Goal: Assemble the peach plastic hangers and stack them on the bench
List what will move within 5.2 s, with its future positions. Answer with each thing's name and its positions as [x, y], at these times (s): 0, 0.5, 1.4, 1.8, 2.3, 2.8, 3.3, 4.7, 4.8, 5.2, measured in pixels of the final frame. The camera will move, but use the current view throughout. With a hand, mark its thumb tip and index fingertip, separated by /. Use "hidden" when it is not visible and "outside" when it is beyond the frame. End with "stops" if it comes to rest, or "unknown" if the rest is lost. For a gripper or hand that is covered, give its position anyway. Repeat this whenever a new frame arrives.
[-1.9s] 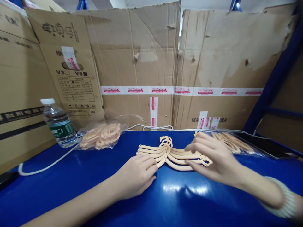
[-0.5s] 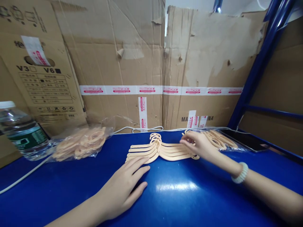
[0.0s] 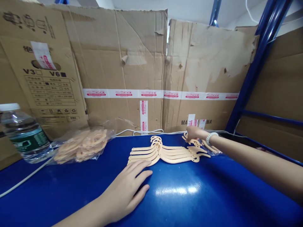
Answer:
peach plastic hanger: [159, 156] [159, 156] [162, 150] [162, 150] [162, 150] [162, 150] [162, 150] [168, 147] [172, 146] [175, 148]
peach hanger end piece: hidden hidden hidden hidden hidden [188, 141] [147, 170] [128, 157] stops
bunch of peach hanger end pieces: [187, 137] [176, 138] stops
left hand: [145, 184]/[154, 175] [145, 185]/[154, 175] [148, 159]/[144, 147] [152, 188]/[159, 167] [151, 200]/[163, 185] [152, 193]/[164, 183] [157, 183]/[157, 157] [140, 158]/[137, 162] [140, 158]/[136, 163] [139, 159]/[134, 164]
right hand: [184, 137]/[184, 134] [176, 137]/[175, 134] [173, 161]/[169, 143] [182, 141]/[179, 136] [184, 144]/[181, 141] [187, 140]/[182, 140] [176, 182]/[160, 172] [181, 154]/[174, 149] [181, 152]/[175, 150] [182, 152]/[177, 150]

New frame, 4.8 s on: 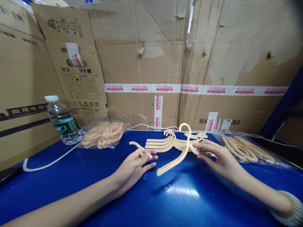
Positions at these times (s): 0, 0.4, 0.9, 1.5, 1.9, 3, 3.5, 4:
peach plastic hanger: [188, 144] [192, 148] [192, 150] [190, 154] [189, 158] [177, 165] [177, 157] [177, 156]
peach hanger end piece: [142, 149] [143, 150] [143, 150] [139, 150] [136, 151] [129, 174] [134, 155] [134, 155]
left hand: [153, 152]/[148, 157] [152, 154]/[147, 158] [152, 153]/[148, 158] [150, 156]/[146, 158] [150, 156]/[144, 158] [170, 226]/[176, 193] [168, 203]/[171, 175] [168, 199]/[167, 171]
right hand: [199, 153]/[191, 150] [201, 153]/[194, 150] [202, 154]/[196, 151] [203, 158]/[194, 157] [202, 162]/[193, 161] [195, 175]/[186, 174] [195, 162]/[189, 158] [218, 165]/[217, 166]

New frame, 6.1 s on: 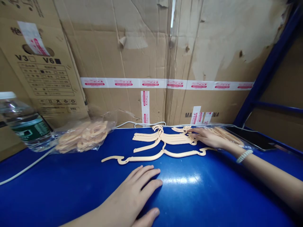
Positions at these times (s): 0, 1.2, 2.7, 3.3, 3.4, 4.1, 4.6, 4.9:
peach plastic hanger: [160, 138] [160, 138] [175, 134] [173, 140] [172, 141] [168, 139] [165, 125] [162, 136]
peach hanger end piece: [192, 135] [152, 158] [114, 143] [116, 146] [116, 147] [110, 147] [106, 145] [111, 157]
left hand: [155, 210]/[166, 186] [154, 178]/[153, 154] [129, 142]/[125, 147] [134, 148]/[131, 154] [134, 150]/[129, 155] [129, 149]/[121, 154] [126, 149]/[123, 146] [152, 211]/[167, 202]
right hand: [192, 135]/[187, 132] [180, 163]/[168, 157] [189, 142]/[188, 143] [189, 144]/[188, 144] [189, 144]/[188, 144] [191, 144]/[188, 144] [188, 143]/[187, 142] [186, 153]/[188, 153]

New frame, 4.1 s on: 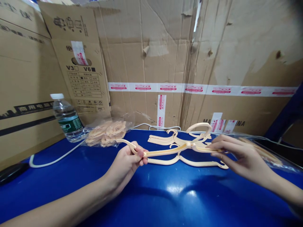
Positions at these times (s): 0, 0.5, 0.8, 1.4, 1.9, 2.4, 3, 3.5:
peach plastic hanger: [189, 144] [185, 130] [181, 141] [180, 161] [182, 160] stops
peach hanger end piece: [131, 146] [129, 143] [133, 155] [132, 162] stops
left hand: [150, 149]/[142, 154] [146, 149]/[143, 146] [170, 217]/[187, 211] [172, 218]/[182, 187] [158, 183]/[168, 187] [155, 182]/[163, 191] [160, 184]/[158, 196] [149, 184]/[157, 191]
right hand: [213, 153]/[210, 153] [210, 152]/[208, 150] [207, 162]/[209, 163] [215, 170]/[213, 174] [221, 153]/[220, 157] [222, 150]/[216, 154] [216, 154]/[227, 157] [216, 148]/[216, 153]

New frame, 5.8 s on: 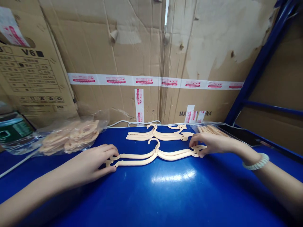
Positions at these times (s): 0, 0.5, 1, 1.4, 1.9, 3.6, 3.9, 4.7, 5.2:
peach hanger end piece: [108, 157] [108, 157] [108, 156] [106, 155] [110, 156] [102, 158] stops
peach hanger end piece: hidden hidden hidden hidden hidden [188, 126] [184, 126] [184, 124] [128, 173]
left hand: [115, 165]/[118, 159] [111, 167]/[118, 155] [103, 159]/[101, 164] [104, 150]/[104, 155] [107, 153]/[114, 156] unknown
right hand: [199, 156]/[192, 150] [202, 153]/[197, 149] [201, 151]/[197, 149] [203, 149]/[196, 147] [200, 148]/[197, 149] [191, 129]/[186, 129] [187, 126]/[181, 126] [184, 122]/[185, 124] [140, 186]/[147, 182]

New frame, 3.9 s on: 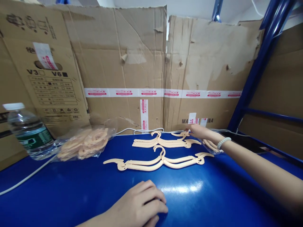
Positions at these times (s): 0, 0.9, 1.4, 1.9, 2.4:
peach plastic hanger: [158, 142] [158, 142] [158, 142] [158, 141] [160, 134]
peach hanger end piece: [187, 132] [187, 131] [138, 176] [133, 165] [115, 155]
left hand: [156, 211]/[168, 212] [156, 214]/[173, 216] [156, 184]/[152, 186] [148, 170]/[144, 175] [131, 157]/[128, 158]
right hand: [190, 133]/[184, 133] [187, 129]/[188, 131] [150, 187]/[154, 184] [173, 146]/[172, 146] [177, 141]/[176, 140]

